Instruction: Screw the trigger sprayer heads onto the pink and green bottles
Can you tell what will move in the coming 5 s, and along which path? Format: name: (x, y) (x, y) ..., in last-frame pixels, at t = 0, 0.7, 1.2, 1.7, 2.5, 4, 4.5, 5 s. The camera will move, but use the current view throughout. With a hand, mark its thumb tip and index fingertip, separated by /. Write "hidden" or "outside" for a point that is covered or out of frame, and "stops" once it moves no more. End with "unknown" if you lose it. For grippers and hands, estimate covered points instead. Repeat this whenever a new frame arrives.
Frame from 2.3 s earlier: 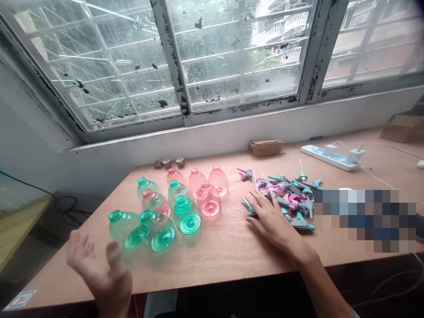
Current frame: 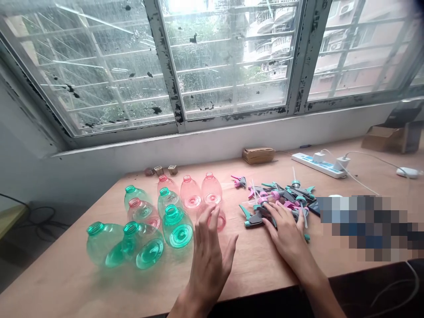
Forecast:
translucent pink bottle: (215, 217) (239, 250) (217, 248) (222, 245) (218, 244) (226, 256) stops
pink and grey trigger sprayer: (271, 212) (276, 227) (306, 230) (300, 241) (261, 248) (268, 257) (269, 255) (269, 253)
left hand: (230, 231)/(219, 205) (247, 261)/(231, 223) (222, 260)/(207, 228) (219, 259)/(214, 228) (214, 264)/(194, 224) (223, 286)/(205, 230) (223, 284)/(201, 228) (220, 280)/(202, 229)
right hand: (268, 216)/(263, 205) (273, 233)/(275, 218) (304, 233)/(300, 227) (301, 237)/(294, 234) (256, 247)/(258, 243) (256, 250)/(253, 252) (252, 261)/(253, 251) (253, 260)/(253, 248)

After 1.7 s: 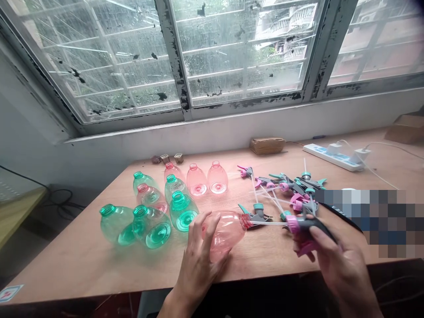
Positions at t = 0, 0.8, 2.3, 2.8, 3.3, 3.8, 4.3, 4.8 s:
translucent pink bottle: (225, 231) (221, 230) (230, 242) (230, 241) (230, 240) (230, 235) (229, 235) (229, 240)
pink and grey trigger sprayer: (307, 231) (266, 235) (273, 245) (273, 243) stops
left hand: (222, 243)/(219, 214) (218, 248)/(198, 210) (226, 268)/(209, 217) (226, 266)/(206, 214) (223, 263)/(206, 215) (222, 258)/(209, 215) (222, 257)/(208, 215) (222, 260)/(207, 215)
right hand: (309, 228)/(301, 224) (261, 235)/(262, 231) (261, 238)/(257, 239) (256, 247)/(257, 238) (257, 246)/(257, 235) (256, 247)/(256, 233) (256, 244)/(256, 234) (255, 245)/(255, 242)

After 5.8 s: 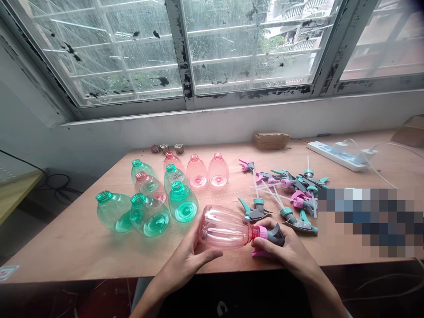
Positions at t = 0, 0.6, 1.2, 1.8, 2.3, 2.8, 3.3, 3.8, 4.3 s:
left hand: (219, 249)/(205, 206) (220, 251)/(205, 206) (220, 252)/(204, 205) (220, 253)/(204, 205) (221, 256)/(206, 207) (221, 257)/(204, 206) (223, 258)/(204, 207) stops

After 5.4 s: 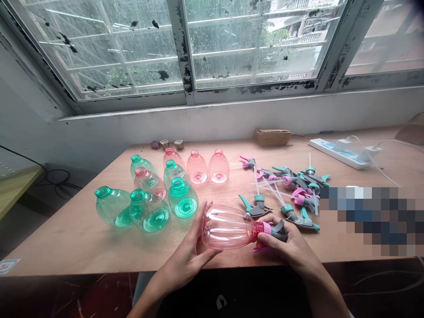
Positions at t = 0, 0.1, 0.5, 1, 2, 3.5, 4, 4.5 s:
translucent pink bottle: (229, 227) (229, 228) (228, 225) (227, 224) (228, 222) (229, 218) stops
left hand: (220, 249)/(206, 202) (223, 257)/(204, 202) (219, 246)/(206, 203) (221, 248)/(207, 202) (216, 240)/(207, 203) (209, 231)/(208, 205) stops

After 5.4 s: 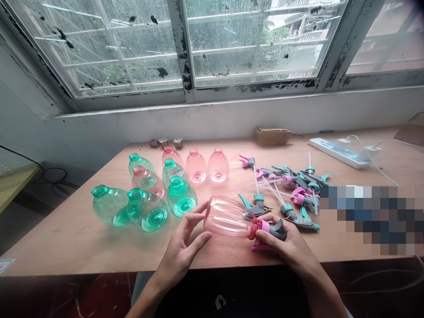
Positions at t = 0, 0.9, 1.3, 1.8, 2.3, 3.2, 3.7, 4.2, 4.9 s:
translucent pink bottle: (229, 218) (229, 218) (229, 218) (229, 218) (228, 228) (227, 228) (221, 222) (225, 223) (220, 235)
pink and grey trigger sprayer: (274, 231) (275, 231) (274, 231) (275, 231) (275, 236) (274, 235) (264, 224) (265, 221) (263, 225)
left hand: (208, 232)/(208, 219) (210, 232)/(209, 206) (209, 233)/(206, 206) (211, 232)/(209, 207) (214, 242)/(206, 204) (211, 240)/(206, 206) (210, 236)/(201, 203) (219, 252)/(200, 201) (223, 263)/(209, 213)
right hand: (256, 231)/(256, 229) (257, 229)/(256, 235) (256, 231)/(255, 235) (256, 230)/(256, 234) (253, 240)/(254, 237) (257, 238)/(254, 230) (268, 219)/(263, 213) (271, 215)/(262, 210) (269, 221)/(261, 214)

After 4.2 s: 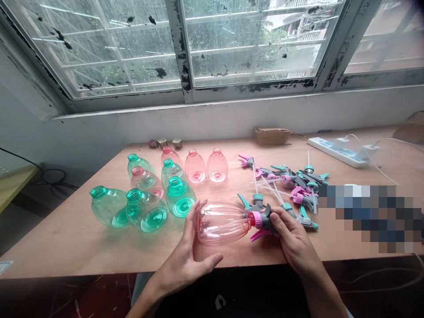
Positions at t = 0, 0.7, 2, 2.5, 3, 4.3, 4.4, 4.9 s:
translucent pink bottle: (224, 223) (220, 235) (275, 148) (291, 147) (298, 147) stops
pink and grey trigger sprayer: (264, 221) (262, 225) (350, 106) (322, 120) (314, 124) stops
translucent green bottle: (180, 197) (180, 197) (180, 197) (180, 197) (180, 197) (200, 206) (202, 207) (206, 209)
teal and grey trigger sprayer: (255, 205) (255, 205) (255, 205) (255, 205) (255, 205) (310, 223) stops
left hand: (219, 252)/(199, 202) (222, 264)/(208, 214) (218, 247)/(211, 210) (219, 256)/(218, 218) (216, 247)/(216, 217) (197, 216)/(189, 191) (197, 217)/(191, 191) (199, 220)/(196, 193)
right hand: (270, 215)/(261, 210) (268, 221)/(261, 214) (322, 122)/(320, 122) unknown

